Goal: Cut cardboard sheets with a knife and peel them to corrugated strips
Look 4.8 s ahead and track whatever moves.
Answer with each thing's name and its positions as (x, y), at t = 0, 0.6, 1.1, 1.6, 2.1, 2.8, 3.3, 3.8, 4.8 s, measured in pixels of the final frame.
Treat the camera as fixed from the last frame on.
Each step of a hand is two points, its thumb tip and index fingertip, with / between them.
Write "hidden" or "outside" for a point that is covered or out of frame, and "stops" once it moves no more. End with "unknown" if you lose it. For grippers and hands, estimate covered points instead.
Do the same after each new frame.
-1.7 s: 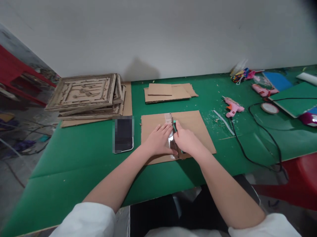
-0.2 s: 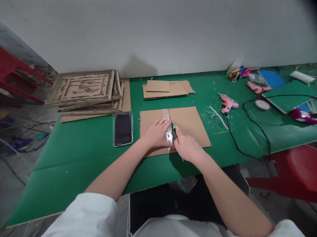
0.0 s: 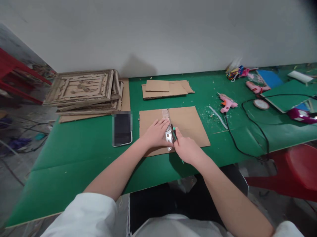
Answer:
green and black utility knife: (175, 136) (176, 140) (176, 144) (178, 148) (180, 155) (181, 162) (181, 165) (182, 166) (200, 164)
clear plastic ruler: (168, 130) (168, 130) (168, 130) (168, 130) (168, 130) (168, 130) (168, 130) (168, 130) (155, 113)
right hand: (177, 140)/(177, 128) (177, 145)/(178, 132) (178, 150)/(179, 136) (180, 156)/(180, 140) (182, 164)/(181, 146) (184, 176)/(183, 155) (184, 181)/(184, 158) (186, 183)/(184, 161) (204, 172)/(201, 151)

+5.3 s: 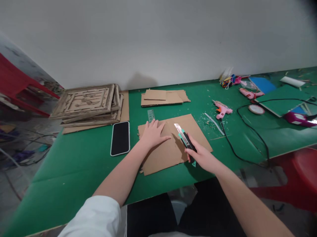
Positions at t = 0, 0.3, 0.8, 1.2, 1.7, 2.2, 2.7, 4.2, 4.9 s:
green and black utility knife: (185, 142) (178, 131) stops
clear plastic ruler: (153, 127) (156, 131) (164, 137) (166, 137) (166, 136) (167, 136) (168, 136) hidden (168, 137)
left hand: (171, 136)/(164, 123) (166, 136)/(160, 124) (170, 144)/(164, 125) (169, 146)/(165, 123) unknown
right hand: (188, 149)/(188, 134) (178, 136)/(179, 123) (179, 135)/(179, 123) (179, 132)/(177, 123) (181, 131)/(179, 122) stops

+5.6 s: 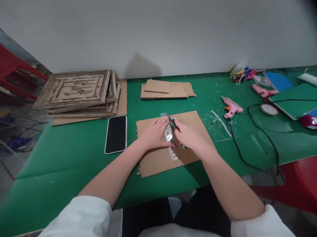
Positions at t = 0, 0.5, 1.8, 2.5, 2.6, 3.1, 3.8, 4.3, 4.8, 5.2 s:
green and black utility knife: (176, 128) (173, 125) (173, 133) (176, 140) (176, 142) (178, 147) (183, 158) (187, 169) (189, 177) (190, 181)
right hand: (177, 130)/(174, 119) (175, 128)/(172, 127) (176, 138)/(175, 126) (179, 147)/(179, 132) (179, 148)/(179, 133) (181, 156)/(181, 138) (187, 172)/(185, 150) (193, 188)/(188, 163) (198, 199)/(191, 173) (200, 206)/(193, 178)

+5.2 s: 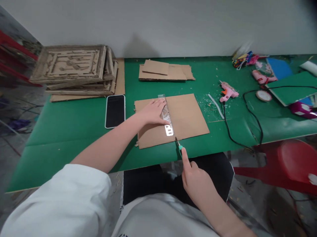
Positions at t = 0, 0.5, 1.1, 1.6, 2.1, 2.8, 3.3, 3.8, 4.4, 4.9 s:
green and black utility knife: (181, 152) (182, 153) (186, 158) (175, 110) (170, 107) (167, 105) (166, 104) (166, 104) (168, 108) (168, 111)
right hand: (188, 170)/(184, 150) (189, 172)/(184, 153) (196, 176)/(189, 155) (177, 112)/(175, 101) (172, 108)/(171, 99) (170, 110)/(170, 101) (167, 110)/(169, 101) (167, 107)/(166, 105) (169, 112)/(167, 107) (170, 115)/(169, 109)

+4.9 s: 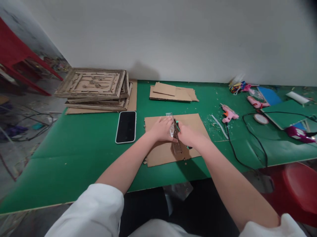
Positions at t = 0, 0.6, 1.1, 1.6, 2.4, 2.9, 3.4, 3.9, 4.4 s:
green and black utility knife: (178, 129) (179, 132) (180, 137) (182, 141) (183, 150) (187, 157) (189, 165) (192, 173) (194, 175)
right hand: (180, 133)/(178, 127) (180, 138)/(180, 127) (183, 142)/(182, 130) (185, 148)/(185, 135) (189, 160)/(187, 144) (192, 171)/(189, 153) (196, 183)/(192, 161) (199, 194)/(194, 170) (203, 195)/(197, 172)

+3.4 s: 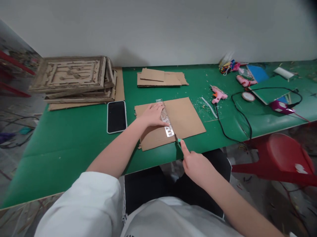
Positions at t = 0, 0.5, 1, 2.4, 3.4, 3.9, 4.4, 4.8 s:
green and black utility knife: (180, 145) (183, 151) (185, 152) (164, 108) (168, 115) (171, 121) (174, 131) (178, 141)
clear plastic ruler: (164, 118) (164, 118) (163, 118) (150, 109) stops
left hand: (168, 125)/(165, 106) (169, 125)/(165, 106) (167, 125)/(164, 105) (163, 112)/(162, 105) stops
right hand: (186, 159)/(182, 141) (189, 167)/(184, 148) (192, 167)/(187, 149) (167, 110)/(166, 107) (171, 118)/(169, 112) (174, 128)/(173, 116) (177, 142)/(176, 126) (183, 154)/(180, 137)

